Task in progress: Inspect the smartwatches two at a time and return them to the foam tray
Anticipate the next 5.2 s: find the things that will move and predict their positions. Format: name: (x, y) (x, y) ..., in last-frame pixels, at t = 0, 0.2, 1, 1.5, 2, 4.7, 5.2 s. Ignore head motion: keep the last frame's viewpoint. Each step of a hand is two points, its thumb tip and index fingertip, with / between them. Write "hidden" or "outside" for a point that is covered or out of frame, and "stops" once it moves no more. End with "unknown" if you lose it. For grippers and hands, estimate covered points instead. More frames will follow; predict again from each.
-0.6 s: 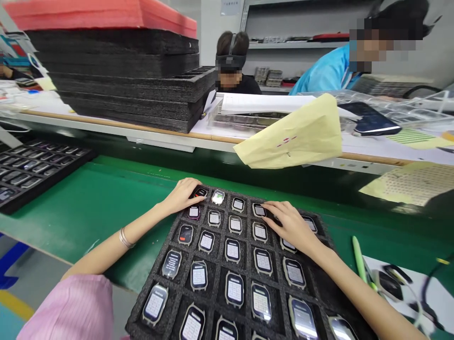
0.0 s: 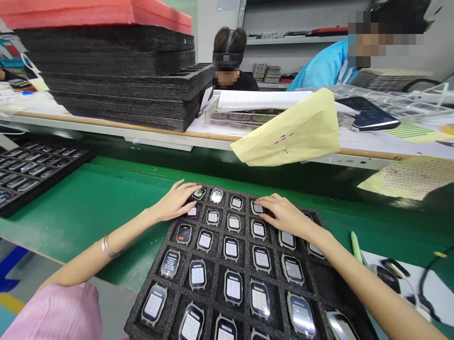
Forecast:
silver square smartwatch: (258, 208) (258, 207) (286, 218) (287, 229) (299, 231) hidden hidden
left hand: (195, 203)/(203, 189) (219, 203)/(222, 197) (236, 210)/(236, 203) (241, 209)/(242, 197) (246, 218)/(251, 194) unknown
right hand: (262, 212)/(253, 205) (261, 213)/(252, 206) (280, 230)/(279, 210) (272, 241)/(273, 213) (289, 221)/(283, 211) unknown

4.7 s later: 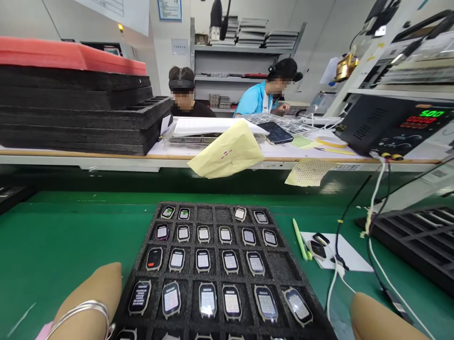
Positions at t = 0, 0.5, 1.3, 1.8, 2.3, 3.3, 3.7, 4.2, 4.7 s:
silver square smartwatch: hidden hidden (207, 229) (206, 227) (205, 225) (205, 223) (208, 223) (205, 216) (208, 213)
silver square smartwatch: hidden hidden (235, 223) (238, 226) (236, 226) (235, 228) (237, 227) (218, 212) (222, 213)

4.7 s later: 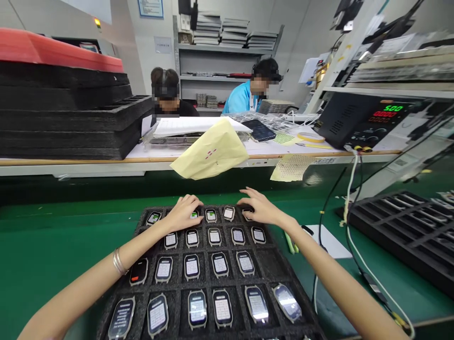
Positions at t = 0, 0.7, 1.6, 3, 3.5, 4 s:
silver square smartwatch: (228, 213) (230, 213) (188, 211) (191, 220) (190, 219) (188, 225)
silver square smartwatch: (248, 214) (251, 212) (216, 211) (219, 219) (218, 218) (222, 219)
left hand: (204, 218)/(205, 208) (232, 221)/(231, 209) (197, 225)/(200, 209) (198, 224)/(203, 212) (196, 218)/(203, 210) (195, 227)/(206, 214)
right hand: (243, 213)/(236, 206) (248, 218)/(245, 208) (213, 225)/(216, 204) (225, 215)/(221, 211) (226, 214)/(222, 211) (229, 213)/(224, 208)

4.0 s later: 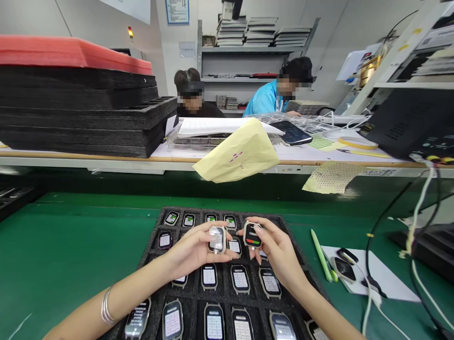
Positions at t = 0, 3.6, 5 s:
silver square smartwatch: (253, 234) (267, 229) (246, 248)
right hand: (255, 225)/(248, 219) (265, 239)/(263, 206) (249, 258)/(242, 223)

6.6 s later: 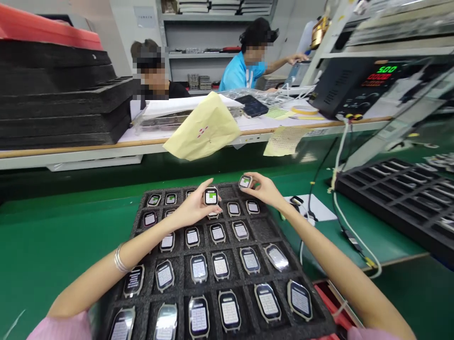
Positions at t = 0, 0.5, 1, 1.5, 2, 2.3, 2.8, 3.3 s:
silver square smartwatch: (211, 196) (229, 193) (223, 198) (228, 197) (223, 194) stops
silver square smartwatch: (245, 182) (248, 193) stops
silver square smartwatch: (233, 209) (233, 209) (233, 209) (233, 209) (236, 215) (233, 212) (200, 190) (198, 192)
silver square smartwatch: (253, 207) (253, 207) (253, 207) (253, 207) (254, 211) (257, 210) (235, 188) (231, 186)
left hand: (221, 207)/(215, 178) (238, 199)/(235, 190) (233, 201)/(226, 194) (234, 204)/(231, 197) (237, 221)/(234, 212) (239, 219)/(235, 210) (211, 201)/(206, 183) (202, 199)/(206, 178)
right hand: (241, 189)/(242, 177) (245, 200)/(246, 185) (245, 201)/(247, 188) (255, 206)/(251, 201) (257, 220)/(254, 210) (259, 219)/(259, 208) (233, 200)/(232, 178) (229, 179)/(224, 171)

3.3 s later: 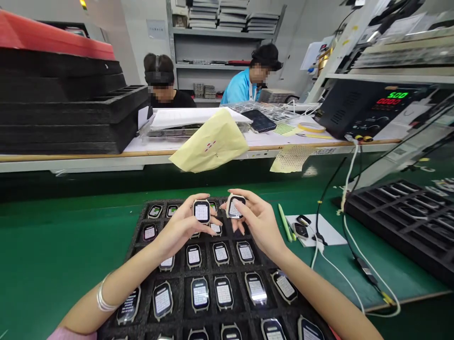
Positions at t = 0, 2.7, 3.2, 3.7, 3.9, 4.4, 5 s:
silver square smartwatch: (201, 212) hidden hidden (82, 331) (175, 248) (205, 229) (199, 227)
silver square smartwatch: (236, 206) hidden hidden (259, 251) (239, 232) (240, 218) (233, 222)

